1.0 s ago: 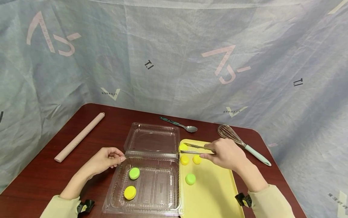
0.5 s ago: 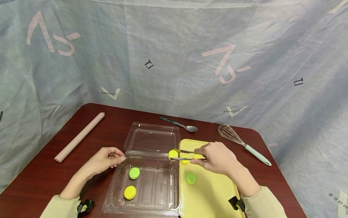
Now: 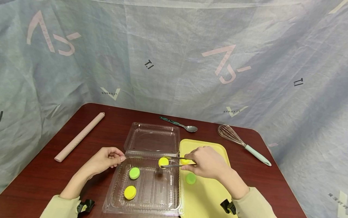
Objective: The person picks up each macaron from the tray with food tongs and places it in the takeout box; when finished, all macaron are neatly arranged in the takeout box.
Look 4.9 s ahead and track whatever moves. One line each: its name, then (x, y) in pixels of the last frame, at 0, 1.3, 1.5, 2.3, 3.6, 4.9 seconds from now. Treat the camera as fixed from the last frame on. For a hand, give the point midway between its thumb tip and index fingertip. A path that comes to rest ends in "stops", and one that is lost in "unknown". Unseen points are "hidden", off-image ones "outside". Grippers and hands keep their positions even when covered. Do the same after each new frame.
metal food tongs: (180, 162) (167, 171) (167, 171) (167, 171) (171, 169) (198, 154)
yellow macaron: (164, 162) (151, 173) stops
right hand: (187, 167) (176, 176) (175, 176) (174, 176) (175, 172) (202, 161)

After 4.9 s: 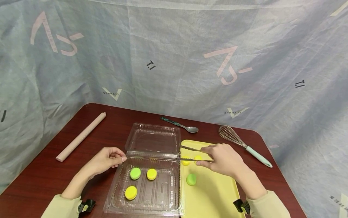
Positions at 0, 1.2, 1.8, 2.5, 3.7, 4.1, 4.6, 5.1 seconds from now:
metal food tongs: (199, 155) (214, 159) (214, 161) (213, 161) (215, 159) (214, 158) (210, 158) (205, 159)
yellow macaron: (198, 160) (198, 160) (198, 160) (198, 160) (199, 157) (198, 155) (194, 155) (187, 157)
right hand: (203, 162) (216, 162) (217, 165) (216, 166) (220, 166) (221, 165) (219, 165) (211, 165)

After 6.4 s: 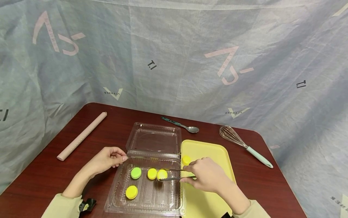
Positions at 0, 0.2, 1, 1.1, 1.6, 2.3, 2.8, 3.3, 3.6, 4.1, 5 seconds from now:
metal food tongs: (179, 174) (176, 177) (169, 187) (169, 187) (167, 189) (167, 189) (167, 188) (170, 187) (174, 182) (186, 174) (208, 169)
yellow macaron: (162, 175) (159, 179) (151, 190) (151, 190) (150, 192) stops
right hand: (184, 177) (181, 180) (177, 192) (177, 192) (176, 194) (175, 193) (175, 192) (177, 191) (178, 184) (190, 178) (212, 174)

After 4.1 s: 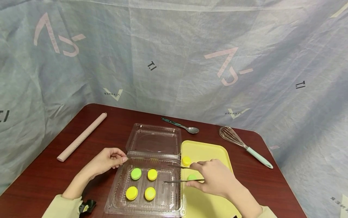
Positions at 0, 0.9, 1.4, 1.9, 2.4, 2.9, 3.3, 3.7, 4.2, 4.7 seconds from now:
metal food tongs: (186, 174) (208, 170) (210, 177) (210, 180) (210, 181) (210, 181) (209, 181) (210, 181) (211, 180) (213, 175)
right hand: (191, 178) (212, 174) (214, 180) (214, 184) (214, 186) (215, 188) (216, 187) (217, 187) (217, 187) (220, 182)

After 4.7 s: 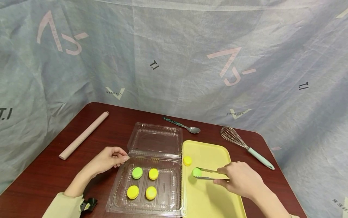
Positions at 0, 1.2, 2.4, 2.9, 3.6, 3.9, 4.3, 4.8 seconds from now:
metal food tongs: (214, 175) (196, 167) (184, 173) stops
green macaron: (197, 173) (178, 167) (168, 174) stops
right hand: (221, 182) (201, 172) (191, 179) (190, 180) stops

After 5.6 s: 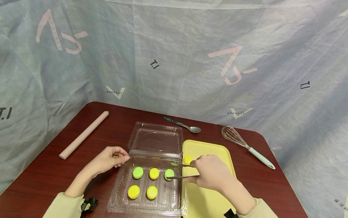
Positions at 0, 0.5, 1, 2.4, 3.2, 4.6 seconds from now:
metal food tongs: (185, 171) (195, 164) (204, 155) (203, 158) (203, 159) (207, 155)
yellow macaron: (188, 160) (188, 160) (188, 160) (188, 160) (188, 159) (191, 154)
right hand: (192, 178) (200, 168) (208, 159) (207, 161) (206, 162) (210, 159)

